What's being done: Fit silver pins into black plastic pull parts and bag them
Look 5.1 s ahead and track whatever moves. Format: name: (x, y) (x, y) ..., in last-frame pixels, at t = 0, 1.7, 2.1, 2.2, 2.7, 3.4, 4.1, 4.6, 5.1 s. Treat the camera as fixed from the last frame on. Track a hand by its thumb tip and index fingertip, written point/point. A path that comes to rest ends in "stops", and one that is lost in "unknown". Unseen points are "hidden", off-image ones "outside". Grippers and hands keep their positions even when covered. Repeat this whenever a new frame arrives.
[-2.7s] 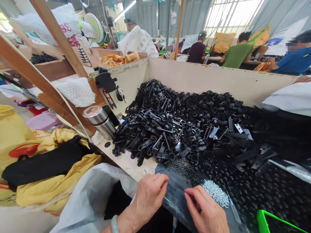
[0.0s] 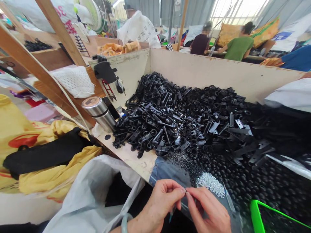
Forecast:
left hand: (187, 188)/(184, 197) (168, 147)/(173, 145) (186, 188)/(182, 180) (186, 198)/(183, 184) (182, 204)/(186, 190) (182, 205)/(187, 193) (181, 204)/(186, 190) (179, 208)/(187, 192) (179, 211)/(186, 194)

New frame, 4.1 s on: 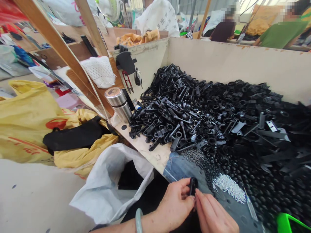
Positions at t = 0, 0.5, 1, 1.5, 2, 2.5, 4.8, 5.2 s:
black plastic pull part with ring end: (193, 190) (192, 190) (192, 190) (191, 192) (191, 190) (186, 179) (206, 188) (205, 194)
left hand: (198, 200)/(202, 188) (196, 204)/(204, 190) (195, 206)/(203, 191) (194, 204)/(198, 184) (200, 190)/(199, 188) (197, 173)/(191, 170) (217, 193)/(216, 186) (207, 206)/(205, 171)
right hand: (200, 209)/(192, 193) (199, 207)/(192, 193) (200, 199)/(194, 193) (203, 210)/(188, 189) (219, 204)/(211, 192) (276, 173)/(268, 165) unknown

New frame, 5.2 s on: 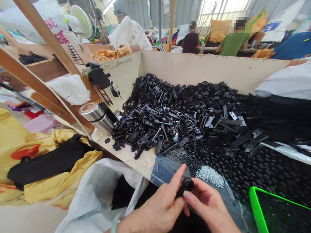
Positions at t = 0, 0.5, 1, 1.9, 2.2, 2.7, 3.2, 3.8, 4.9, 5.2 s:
black plastic pull part with ring end: (184, 188) (185, 190) (184, 187) (179, 177) (183, 190) hidden hidden (182, 182) (183, 182) (187, 183)
left hand: (184, 199)/(183, 167) (182, 204)/(183, 165) (187, 195)/(186, 180) (182, 182)/(184, 180) (179, 185)/(183, 183) (184, 184)/(192, 180) (184, 182)/(188, 182) (181, 183)/(185, 183) (186, 189)/(188, 175) (190, 184)/(194, 182)
right hand: (185, 192)/(181, 190) (184, 196)/(180, 188) (189, 190)/(187, 183) (199, 189)/(187, 173) (194, 195)/(183, 194) (229, 191)/(226, 183) (234, 193)/(230, 185) (189, 189)/(187, 184) (198, 189)/(199, 178) (205, 184)/(203, 185)

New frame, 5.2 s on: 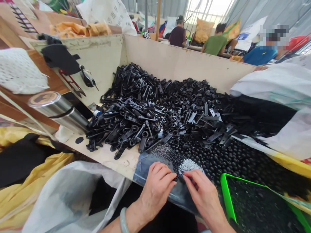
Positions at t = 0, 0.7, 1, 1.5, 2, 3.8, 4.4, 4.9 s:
black plastic pull part with ring end: (170, 179) (178, 179) hidden hidden hidden hidden (103, 203) hidden
grey electric screwdriver: hidden hidden hidden hidden (268, 229) outside hidden hidden
left hand: (173, 179)/(178, 177) (176, 181)/(178, 178) (176, 180)/(179, 178) (176, 181)/(178, 179) (175, 182)/(178, 180) (177, 184)/(177, 182) (110, 199)/(112, 191) (121, 188)/(128, 178)
right hand: (187, 177)/(185, 178) (185, 179)/(183, 178) (182, 184)/(177, 181) unknown

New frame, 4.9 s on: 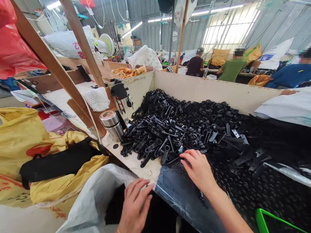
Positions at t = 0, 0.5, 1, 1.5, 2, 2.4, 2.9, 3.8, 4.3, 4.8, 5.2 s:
black plastic pull part with ring end: (184, 158) (181, 179) (171, 179) hidden hidden hidden (170, 178) (170, 178) (174, 179) (179, 199) (182, 205)
left hand: (146, 194)/(153, 185) (170, 180)/(174, 170) (172, 185)/(174, 171) (179, 186)/(183, 188) (185, 187)/(184, 192) (189, 187)/(191, 193) (190, 193)/(190, 203) (191, 203)/(191, 206) (168, 184)/(171, 180) (183, 204)/(184, 198) (188, 204)/(190, 199)
right hand: (184, 158)/(182, 157) (191, 181)/(189, 177) (190, 178)/(188, 177) (198, 191)/(195, 185) (194, 179)/(192, 182) (203, 194)/(200, 191) (193, 200)/(190, 195) (195, 210)/(194, 205) (186, 205)/(187, 201) (188, 205)/(189, 205) (188, 210)/(187, 206)

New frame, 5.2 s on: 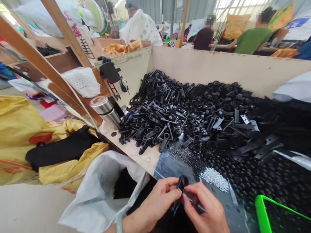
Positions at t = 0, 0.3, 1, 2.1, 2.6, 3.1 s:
left hand: (185, 193)/(187, 187) (187, 192)/(191, 191) (183, 190)/(187, 192) (182, 201)/(187, 193) (180, 198)/(187, 189) (185, 210)/(187, 187)
right hand: (185, 197)/(184, 194) (185, 198)/(183, 193) (189, 195)/(182, 194) (186, 197)/(183, 198) (189, 192)/(185, 201) (181, 196)/(177, 194)

